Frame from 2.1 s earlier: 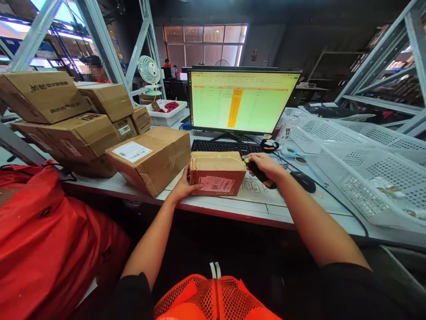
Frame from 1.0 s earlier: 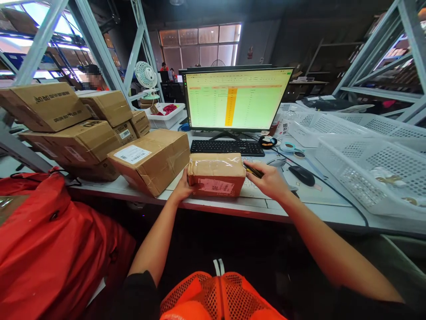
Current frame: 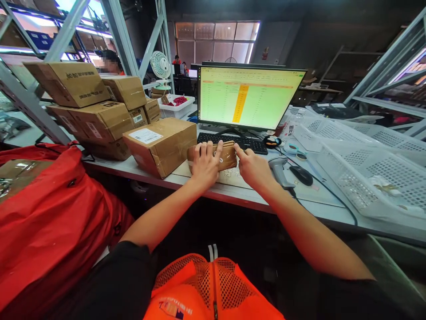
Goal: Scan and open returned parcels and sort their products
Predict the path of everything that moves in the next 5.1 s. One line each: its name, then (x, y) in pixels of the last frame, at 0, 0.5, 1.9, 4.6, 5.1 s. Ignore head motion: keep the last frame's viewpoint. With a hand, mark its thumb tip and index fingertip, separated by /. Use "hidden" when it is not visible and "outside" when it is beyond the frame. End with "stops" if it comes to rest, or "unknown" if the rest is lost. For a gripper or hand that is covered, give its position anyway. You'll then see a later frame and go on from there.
small cardboard parcel: (216, 156) (217, 154) (220, 166) hidden hidden
black and yellow utility knife: (265, 160) (264, 161) (252, 171) (261, 182) (261, 182)
left hand: (214, 166)/(221, 142) (209, 168)/(205, 135) (226, 172)/(221, 157) unknown
right hand: (243, 162)/(235, 145) (257, 163)/(249, 145) (248, 166)/(247, 163) unknown

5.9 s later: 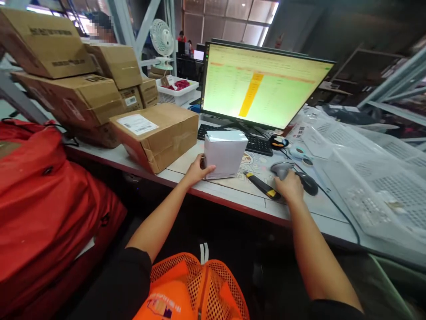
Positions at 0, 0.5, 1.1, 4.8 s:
grey barcode scanner: (283, 172) (262, 196) (281, 172) (282, 171)
large taped cardboard parcel: (156, 135) (156, 135) (156, 135) (172, 134)
left hand: (215, 165)/(209, 155) (215, 165)/(208, 155) (216, 167)/(210, 157) (159, 156)/(122, 137)
right hand: (274, 177)/(286, 172) (269, 210)/(263, 205) (275, 176)/(286, 176) (275, 172)/(287, 174)

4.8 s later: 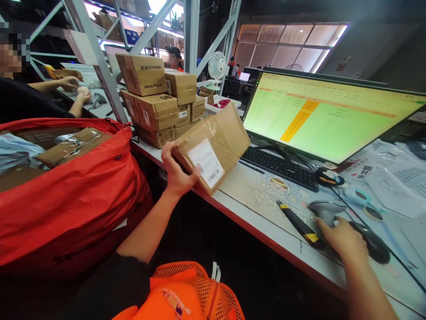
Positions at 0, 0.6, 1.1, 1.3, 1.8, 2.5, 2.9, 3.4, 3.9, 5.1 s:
black and yellow utility knife: (300, 224) (300, 224) (300, 224) (300, 224) (300, 224) (300, 224) (294, 213) (286, 179) (301, 182) (221, 166)
grey barcode scanner: (329, 215) (333, 216) (327, 210) (325, 208) (330, 195) (337, 225) stops
large taped cardboard parcel: (212, 148) (228, 166) (229, 165) (225, 167) (224, 166) (224, 164) (224, 174) (220, 171) stops
left hand: (198, 166)/(176, 145) (230, 193)/(223, 173) (227, 184)/(224, 173) (226, 183)/(224, 172) (225, 177)/(222, 175) (224, 175)/(222, 175) (194, 159)/(198, 167) (183, 147)/(189, 158) (183, 145)/(190, 157) (190, 148)/(199, 154)
right hand: (318, 214)/(336, 220) (321, 227)/(325, 231) unknown

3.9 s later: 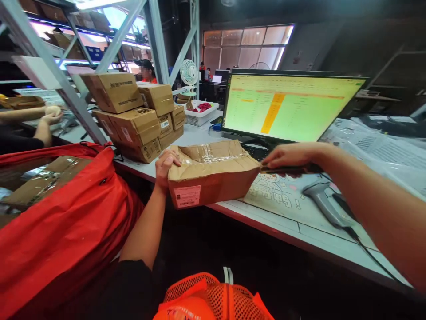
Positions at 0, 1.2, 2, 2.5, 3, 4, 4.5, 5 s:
black and yellow utility knife: (286, 170) (207, 170) (197, 166) (217, 167) (239, 179) (296, 211) stops
left hand: (171, 155)/(180, 166) (179, 157)/(189, 161) (176, 146)/(185, 159) (177, 146)/(185, 159) (176, 147)/(184, 159) (183, 165)/(184, 162) (171, 192)/(184, 172) (177, 181)/(180, 171)
right hand: (266, 167)/(261, 169) (212, 172)/(214, 173) (204, 170)/(203, 172) (227, 163)/(226, 164) (275, 150)/(286, 153) (226, 191)/(226, 186) (225, 201)/(228, 198) (228, 196)/(231, 195)

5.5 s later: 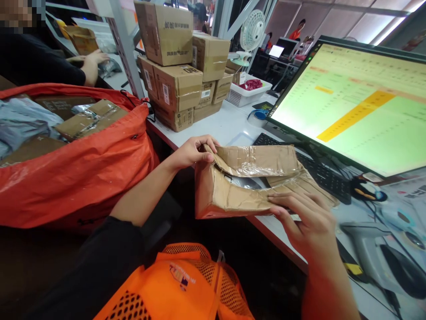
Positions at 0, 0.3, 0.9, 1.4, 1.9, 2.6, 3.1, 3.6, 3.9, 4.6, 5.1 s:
black and yellow utility knife: (350, 263) (350, 263) (350, 263) (329, 239) (304, 258) (348, 241) (349, 248) (350, 257) stops
large taped cardboard parcel: (255, 184) (256, 183) (232, 178) (258, 185) (261, 186) (250, 186) (229, 177) (230, 165) (228, 165) (233, 166) (243, 169)
left hand: (217, 160)/(213, 154) (222, 155)/(214, 153) (194, 162)/(197, 161) (231, 192)/(231, 196) (245, 196)/(244, 202) (213, 176)/(218, 176) (188, 154)/(188, 159) (190, 117)/(187, 129) (185, 123)/(184, 132) (186, 121)/(186, 130) (272, 110)/(255, 116)
right hand: (268, 203)/(270, 203) (273, 202)/(276, 204) (264, 184)/(261, 172) (320, 234)/(329, 230) (315, 272)/(293, 232) (343, 236)/(343, 225) (297, 182)/(290, 166) (244, 174)/(249, 180) (234, 158)/(247, 166) (293, 186)/(282, 184) (256, 125)/(254, 138)

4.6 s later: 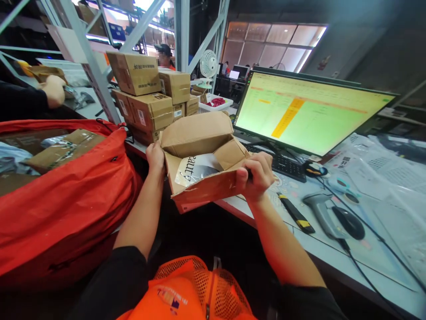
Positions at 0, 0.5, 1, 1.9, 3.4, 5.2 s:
black and yellow utility knife: (296, 213) (296, 213) (290, 208) (287, 156) hidden hidden
large taped cardboard parcel: (206, 164) (214, 166) (212, 164) (215, 157) (204, 170) (209, 167)
left hand: (162, 136)/(163, 143) (221, 118)/(212, 123) (246, 149)/(235, 145) (218, 138)/(208, 143) (208, 190)/(194, 180) (190, 171)/(188, 165)
right hand: (240, 165)/(240, 169) (217, 130)/(219, 141) (291, 212)/(295, 207) (279, 161)/(278, 154) (228, 141)/(223, 141) (267, 159)/(265, 166)

